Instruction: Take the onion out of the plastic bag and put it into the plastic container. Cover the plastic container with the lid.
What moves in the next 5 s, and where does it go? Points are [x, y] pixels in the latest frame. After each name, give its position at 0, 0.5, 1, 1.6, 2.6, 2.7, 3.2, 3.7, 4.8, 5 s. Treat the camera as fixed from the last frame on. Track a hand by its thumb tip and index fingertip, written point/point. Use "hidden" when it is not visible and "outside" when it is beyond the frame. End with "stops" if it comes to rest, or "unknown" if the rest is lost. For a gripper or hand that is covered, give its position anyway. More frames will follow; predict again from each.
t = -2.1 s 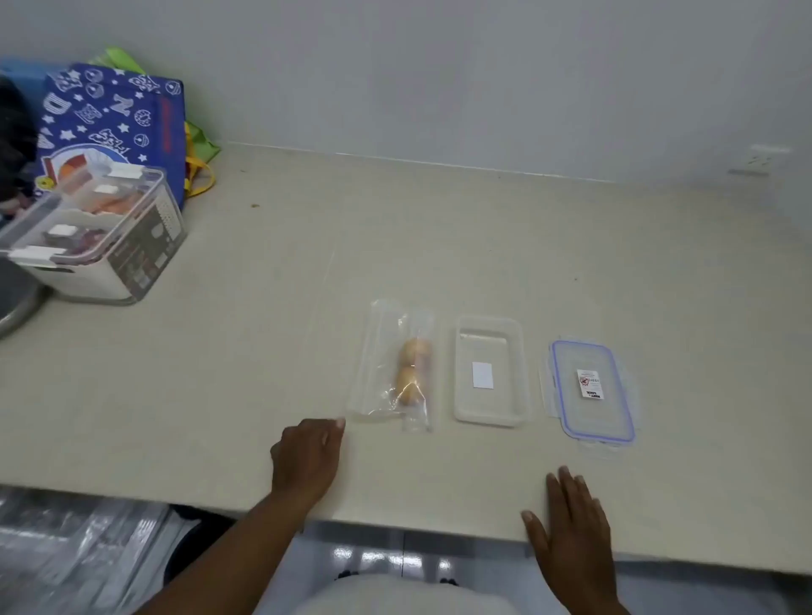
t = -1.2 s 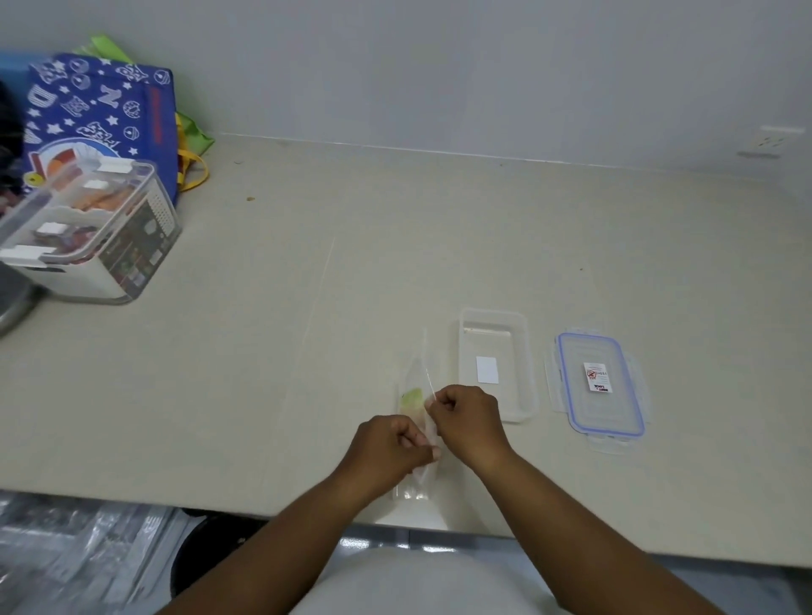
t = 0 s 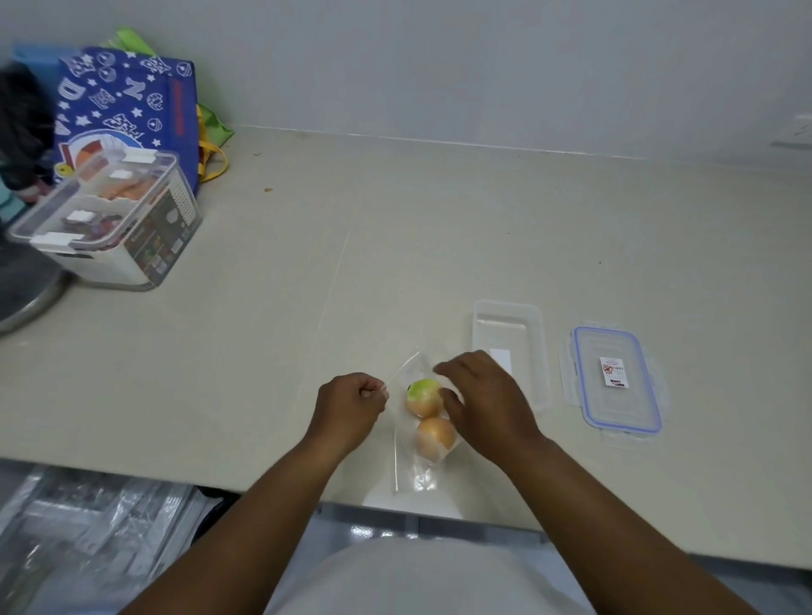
clear plastic bag: [421, 425] [419, 422] [432, 416] [425, 422] [435, 419] [434, 418] [415, 420] [368, 414] [383, 354] [392, 357]
onion with green patch: [424, 398] [415, 390] [498, 369] [506, 379] stops
golden brown onion: [435, 437] [435, 437] [435, 437] [431, 426] [497, 335] [496, 342] [504, 342] stops
left hand: [382, 391]/[389, 396] [381, 393]/[387, 393] [385, 393]/[389, 394] [392, 396]/[396, 395] [389, 399]/[395, 398] [389, 399]/[394, 398] [364, 389]/[371, 395] [334, 423]/[315, 385] [387, 396]/[382, 366] [480, 416]/[477, 396]
right hand: [444, 394]/[435, 375] [417, 406]/[408, 374] [495, 380]/[497, 355] [428, 412]/[418, 388] [495, 342]/[502, 333] [495, 348]/[501, 334] [448, 407]/[439, 389] [402, 440]/[407, 406] [414, 417]/[428, 380] [514, 451]/[525, 424]

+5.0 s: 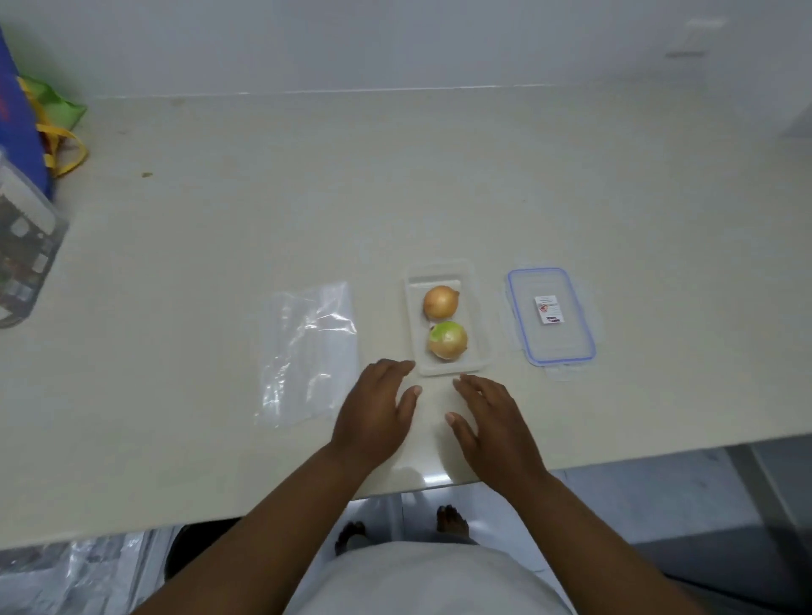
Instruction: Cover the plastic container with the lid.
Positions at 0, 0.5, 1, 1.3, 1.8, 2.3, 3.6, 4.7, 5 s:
onion with green patch: [447, 340] [447, 340] [447, 340] [447, 340] [447, 340] [447, 340] [474, 356] [484, 348] [484, 344]
golden brown onion: [440, 302] [440, 302] [440, 302] [440, 302] [440, 302] [440, 302] [442, 323] [421, 356] [430, 361]
clear rectangular plastic container: [445, 320] [445, 320] [445, 320] [445, 320] [445, 320] [446, 320] [461, 347] [457, 361] [458, 360]
clear lid with blue rim: [551, 316] [555, 314] [578, 327] [511, 313] [447, 313] [445, 313] [463, 340] [456, 352] [457, 351]
left hand: [423, 387]/[418, 366] [546, 339]/[517, 322] [547, 337]/[511, 310] [485, 323]/[446, 305] [422, 320]/[387, 306] [423, 323]/[401, 321] [424, 347]/[412, 366] [405, 371]/[392, 373] [406, 368]/[392, 372]
right hand: [463, 411]/[470, 382] [593, 326]/[608, 326] [594, 338]/[599, 345] [535, 317]/[551, 324] [473, 311]/[494, 314] [467, 314]/[486, 322] [484, 321]/[471, 312] [502, 348]/[527, 361] [503, 349]/[527, 353]

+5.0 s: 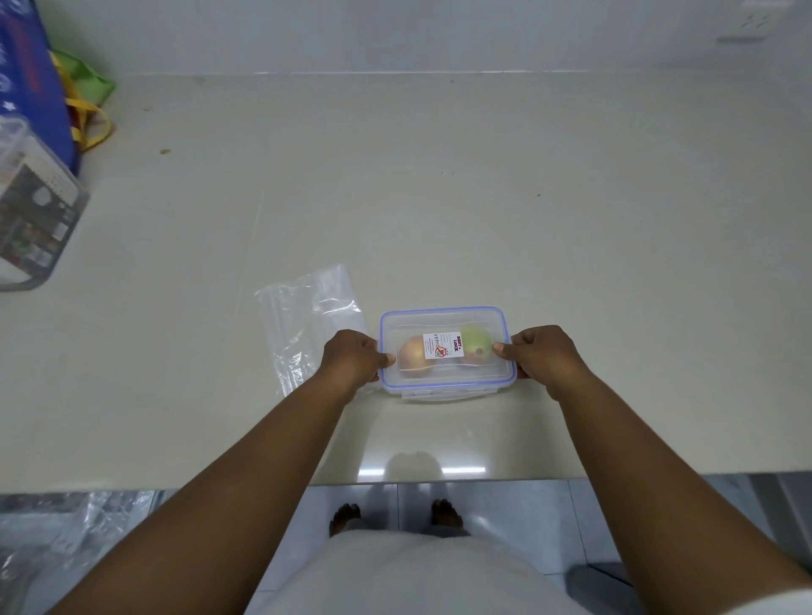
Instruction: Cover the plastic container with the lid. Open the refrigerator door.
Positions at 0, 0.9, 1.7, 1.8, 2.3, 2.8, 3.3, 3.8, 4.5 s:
left hand: [392, 360]/[377, 363] [388, 352]/[381, 355] [647, 606]/[648, 576] outside outside outside outside unknown
right hand: [494, 349]/[518, 355] [506, 347]/[504, 369] outside outside unknown

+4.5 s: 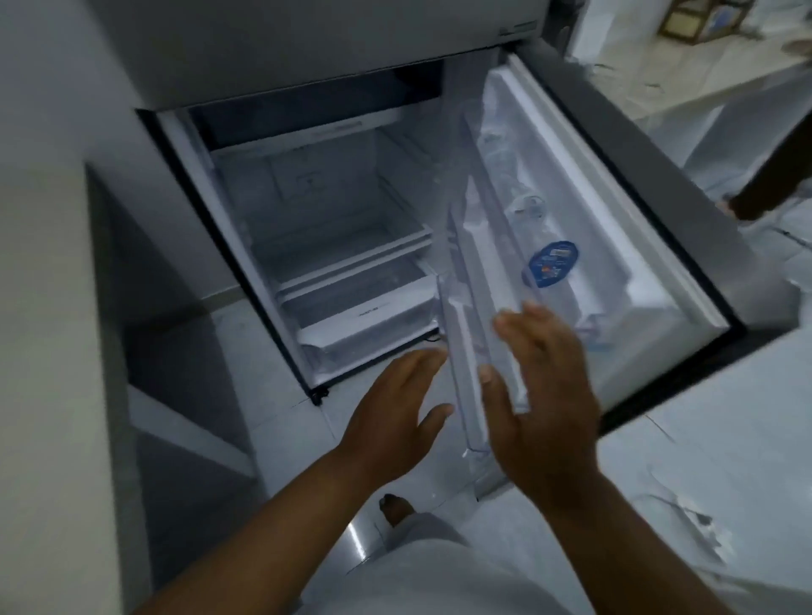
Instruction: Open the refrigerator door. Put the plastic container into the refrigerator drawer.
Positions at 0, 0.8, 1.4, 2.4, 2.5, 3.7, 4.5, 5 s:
onion with green patch: outside outside outside [314, 284] [325, 280] [339, 240] [338, 233] [338, 233]
golden brown onion: outside outside outside [272, 296] [286, 290] [312, 247] [313, 238] [313, 238]
clear rectangular plastic container: hidden outside outside [296, 297] [308, 292] [329, 250] [327, 241] [327, 241]
clear lid with blue rim: hidden outside outside [293, 292] [305, 287] [326, 243] [326, 235] [326, 235]
left hand: [453, 403]/[444, 349] outside outside [269, 326]/[262, 316] [283, 315]/[277, 306] [311, 258]/[311, 258] [311, 290]/[299, 290] [370, 367]/[364, 360]
right hand: [490, 361]/[502, 320] outside outside [339, 288]/[334, 289] [350, 284]/[347, 286] [353, 236]/[359, 243] [366, 271]/[370, 274] [436, 389]/[441, 382]

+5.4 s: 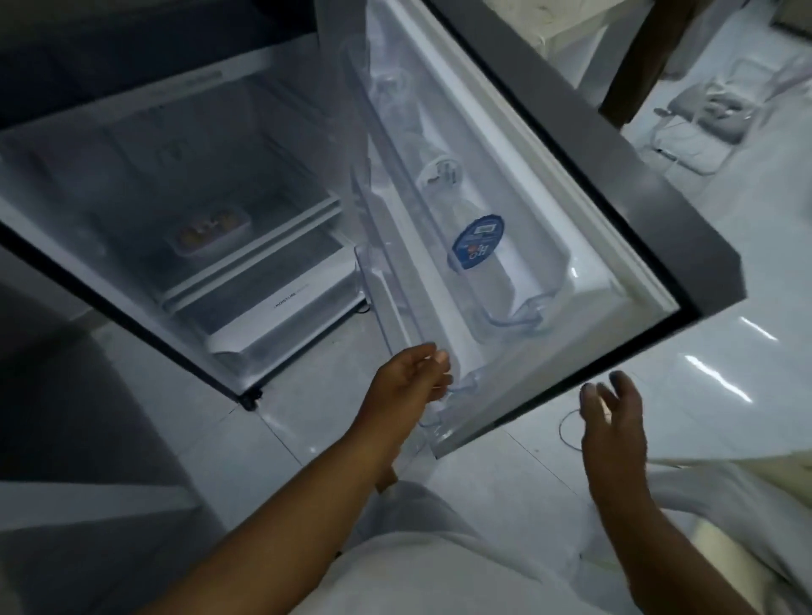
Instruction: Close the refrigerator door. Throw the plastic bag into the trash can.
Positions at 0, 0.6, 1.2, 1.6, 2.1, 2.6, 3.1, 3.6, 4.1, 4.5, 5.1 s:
gray lower refrigerator door: [520, 241] [447, 229] [287, 210] [237, 195] [192, 173] [81, 253] hidden hidden hidden hidden hidden
left hand: [443, 356]/[440, 352] [348, 312]/[356, 316] [59, 317]/[101, 318] outside/[24, 297] outside outside outside outside outside outside outside
right hand: [586, 388]/[596, 370] [477, 408]/[476, 384] [127, 293]/[110, 209] [23, 245]/outside [29, 221]/outside [20, 467]/outside outside outside outside outside outside

